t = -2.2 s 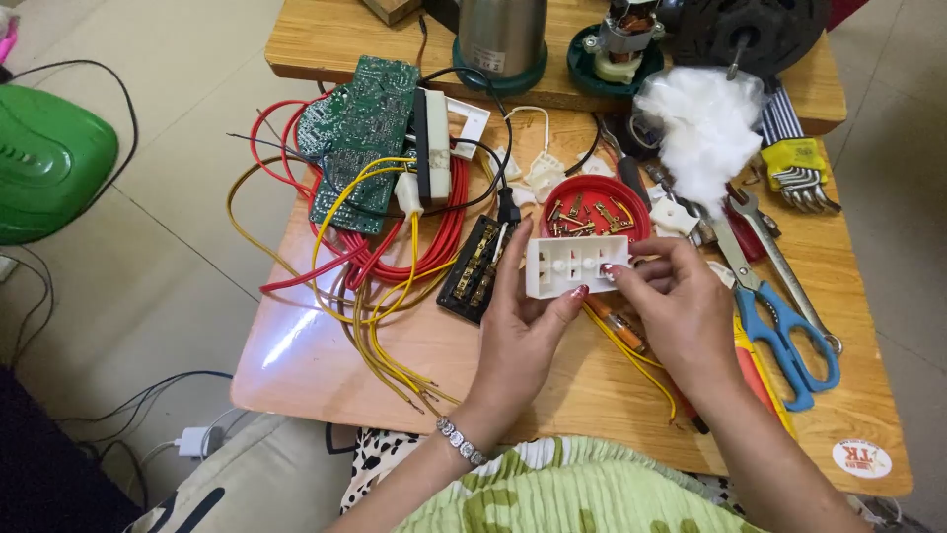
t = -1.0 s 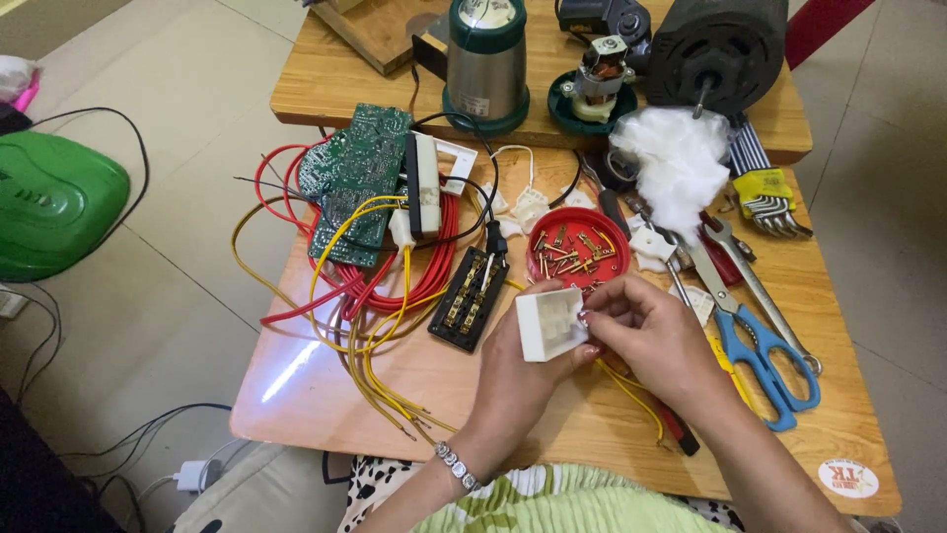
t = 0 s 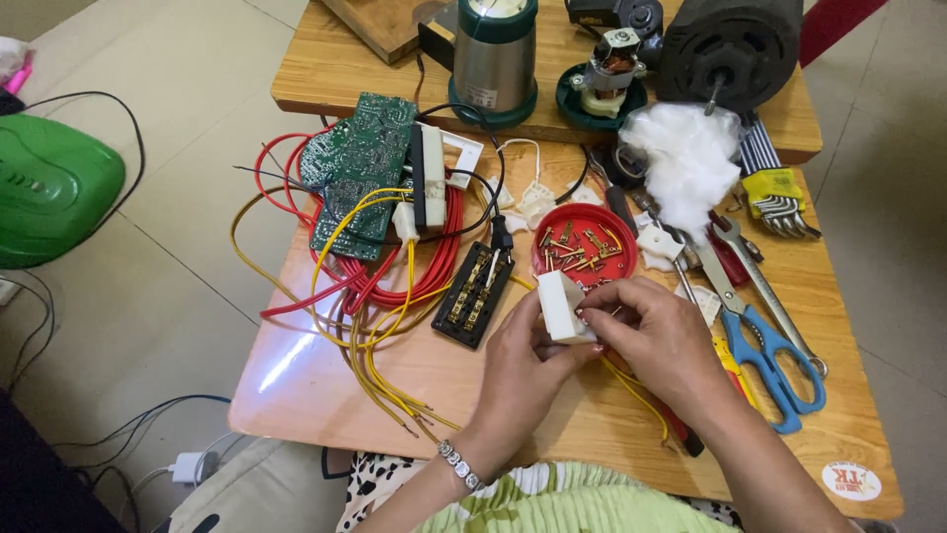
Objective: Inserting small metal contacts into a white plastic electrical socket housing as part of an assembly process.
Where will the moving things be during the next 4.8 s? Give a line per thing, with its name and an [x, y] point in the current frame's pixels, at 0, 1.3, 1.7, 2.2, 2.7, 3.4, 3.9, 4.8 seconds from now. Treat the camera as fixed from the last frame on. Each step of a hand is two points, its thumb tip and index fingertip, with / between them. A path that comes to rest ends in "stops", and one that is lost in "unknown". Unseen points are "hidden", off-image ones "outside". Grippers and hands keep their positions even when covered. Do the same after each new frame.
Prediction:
white plastic socket cover: [562, 308] [567, 302] [567, 306] [568, 306] [566, 307] [554, 300] [547, 288] [564, 281]
left hand: [593, 356]/[573, 298] [606, 356]/[565, 283] [602, 354]/[563, 281] [597, 353]/[562, 282] [601, 355]/[564, 283] [598, 350]/[571, 307] [598, 341]/[570, 306] [597, 340]/[549, 274]
right hand: [590, 321]/[588, 315] [585, 313]/[580, 294] [583, 309]/[582, 293] [579, 311]/[577, 293] [578, 313]/[575, 295] [580, 307]/[577, 294] [580, 305]/[575, 291] [595, 326]/[580, 313]

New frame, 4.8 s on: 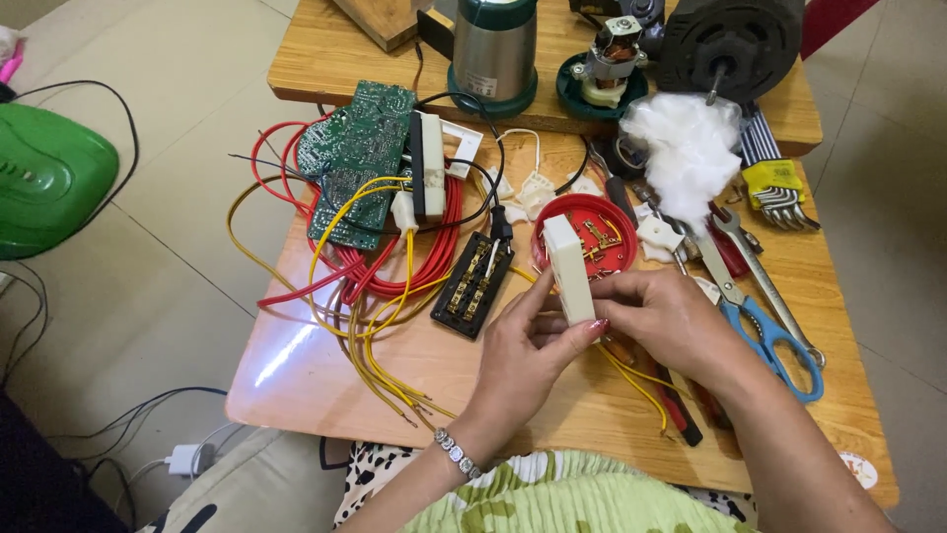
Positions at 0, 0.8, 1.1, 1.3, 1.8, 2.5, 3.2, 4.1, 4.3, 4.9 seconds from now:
white plastic socket cover: [570, 271] [577, 277] [568, 270] [570, 273] [573, 276] [583, 277] [592, 283] [603, 275] [596, 276] [548, 263]
left hand: [603, 330]/[555, 264] [599, 329]/[557, 274] [585, 310]/[545, 253] [584, 313]/[552, 256] [584, 312]/[556, 259] [596, 326]/[560, 259] [604, 332]/[572, 265] [588, 319]/[556, 261] [590, 317]/[556, 274] [564, 315]/[519, 250]
right hand: [600, 317]/[585, 304] [593, 307]/[582, 290] [581, 314]/[576, 298] [585, 302]/[580, 291] [587, 307]/[582, 285] [589, 280]/[586, 276] [607, 259]/[594, 266] [645, 254]/[619, 244] [645, 254]/[627, 243] [623, 263]/[618, 248]

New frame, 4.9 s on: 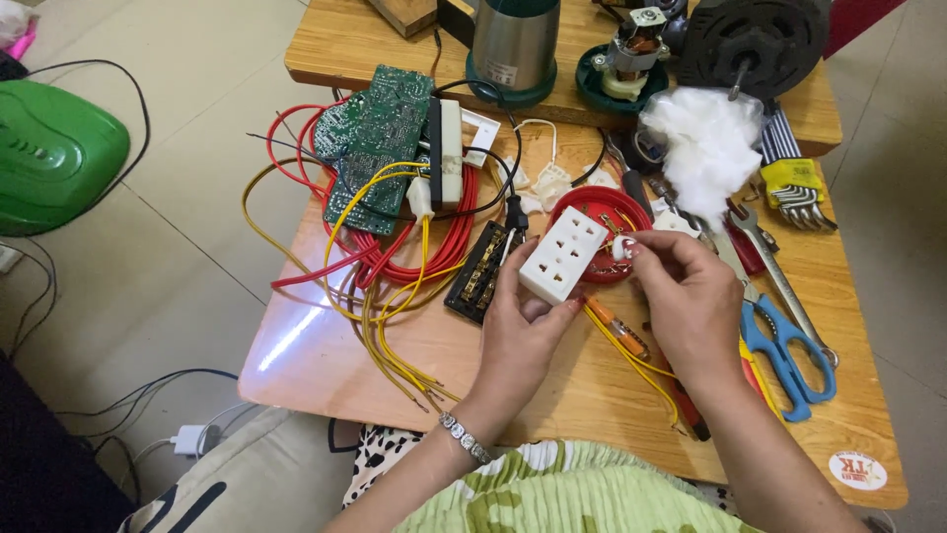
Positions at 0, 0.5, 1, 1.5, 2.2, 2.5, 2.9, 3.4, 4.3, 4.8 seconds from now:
white plastic socket cover: [562, 255] [568, 257] [573, 263] [572, 263] [573, 261] [574, 262] [573, 261] [590, 270] [581, 287] [597, 282]
small cotton wad: [620, 247] [587, 260] [601, 256] [595, 251] [579, 273] [590, 262] [579, 276] [588, 276] [577, 251] [607, 236]
left hand: [578, 308]/[533, 242] [581, 309]/[542, 243] [583, 318]/[547, 246] [585, 317]/[547, 247] [584, 315]/[546, 246] [582, 315]/[545, 248] [581, 314]/[544, 246] [586, 326]/[562, 251] [584, 333]/[570, 257] [582, 333]/[573, 255]
right hand: [638, 257]/[634, 242] [597, 278]/[590, 263] [608, 271]/[605, 254] [602, 261]/[609, 254] [584, 284]/[584, 270] [596, 277]/[595, 265] [586, 289]/[581, 277] [596, 289]/[594, 278] [588, 260]/[589, 254] [615, 245]/[619, 240]

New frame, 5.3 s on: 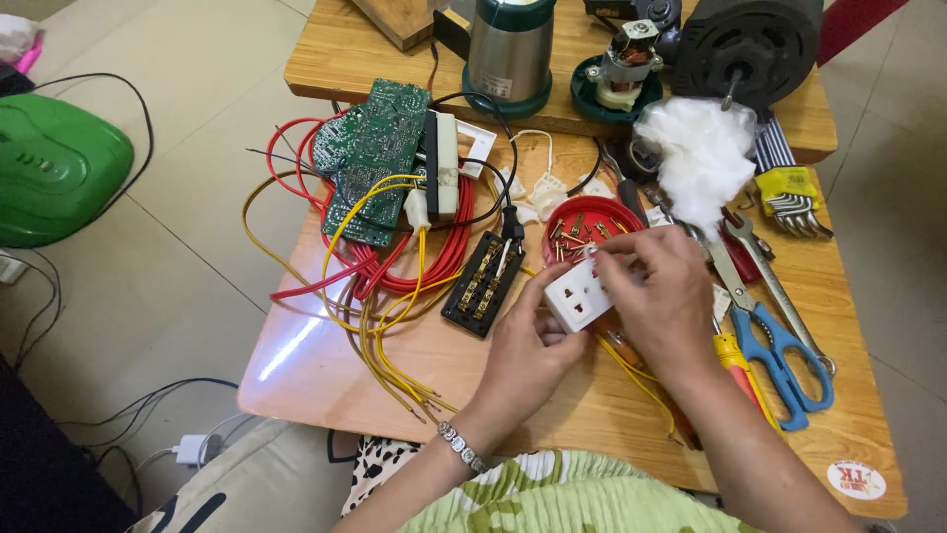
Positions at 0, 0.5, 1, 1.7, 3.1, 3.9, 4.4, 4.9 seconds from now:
white plastic socket cover: [589, 289] [590, 291] [589, 293] [578, 310] [564, 297] [567, 300] [562, 291] [552, 286]
small cotton wad: [592, 252] [609, 241] [597, 239] [573, 256] [579, 282] [564, 275] [583, 250] [554, 274]
left hand: [582, 338]/[568, 262] [607, 346]/[572, 264] [575, 314]/[570, 253] [563, 299]/[551, 260] [551, 291]/[528, 248] [572, 312]/[534, 246] [551, 297]/[508, 246] [545, 292]/[508, 243]
right hand: [601, 262]/[604, 253] [620, 254]/[617, 244] [606, 252]/[602, 238] [586, 263]/[583, 256] [586, 288]/[586, 277] [570, 283]/[571, 274] [597, 261]/[596, 250] [562, 281]/[558, 273]

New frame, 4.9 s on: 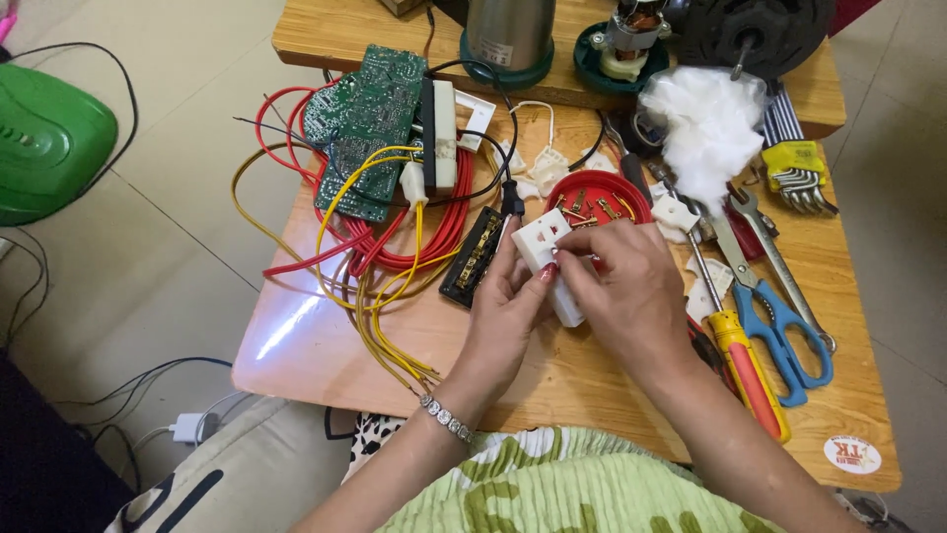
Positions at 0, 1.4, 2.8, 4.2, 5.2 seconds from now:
white plastic socket cover: [552, 264] [566, 271] [555, 266] [525, 257] [462, 250]
black socket base with brass contacts: [472, 258] [472, 258] [472, 258] hidden [497, 246]
small cotton wad: [555, 250] [582, 239] [579, 306] [583, 257] hidden
left hand: [546, 269]/[507, 220] [550, 269]/[525, 221] [545, 265]/[510, 216] [501, 230]/[493, 196] [435, 231]/[420, 194]
right hand: [563, 258]/[559, 250] [591, 247]/[590, 239] [590, 315]/[584, 309] [594, 261]/[580, 242] [507, 260]/[513, 267]

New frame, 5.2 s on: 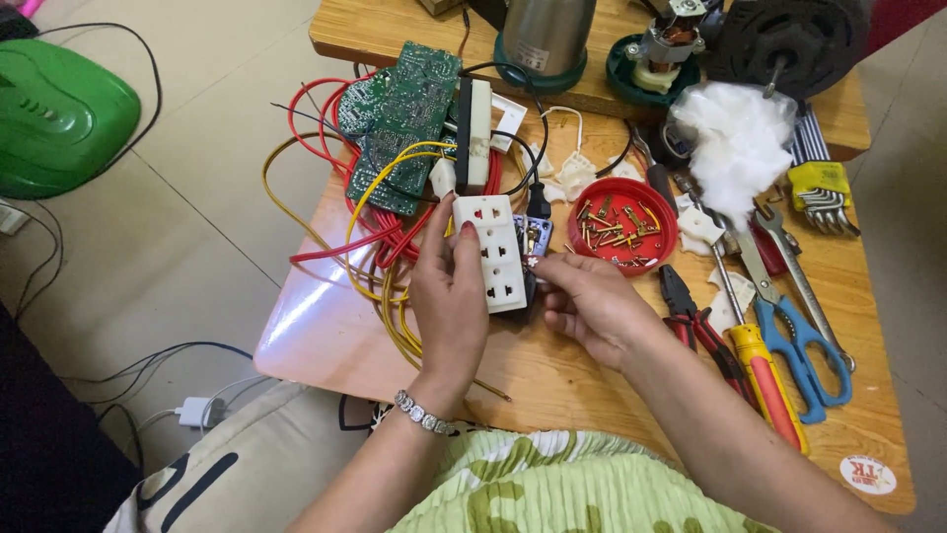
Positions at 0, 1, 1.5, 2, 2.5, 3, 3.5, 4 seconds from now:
white plastic socket cover: [491, 253] [518, 280] [526, 284] [509, 294] stops
black socket base with brass contacts: [530, 252] [596, 255] [606, 251] [619, 252] [626, 253] [626, 260] stops
small cotton wad: hidden hidden hidden hidden [666, 239] [669, 233] [645, 240] [652, 222]
left hand: [468, 233]/[452, 195] [501, 255]/[507, 219] [512, 261]/[527, 239] [578, 238]/[569, 219] [597, 250]/[596, 230] [604, 262]/[594, 227] stops
right hand: [531, 265]/[536, 273] [609, 258]/[615, 267] [619, 254]/[623, 264] [628, 247]/[629, 257] [666, 240]/[682, 228] [669, 240]/[683, 215] [651, 255]/[650, 240] [664, 238]/[661, 225]

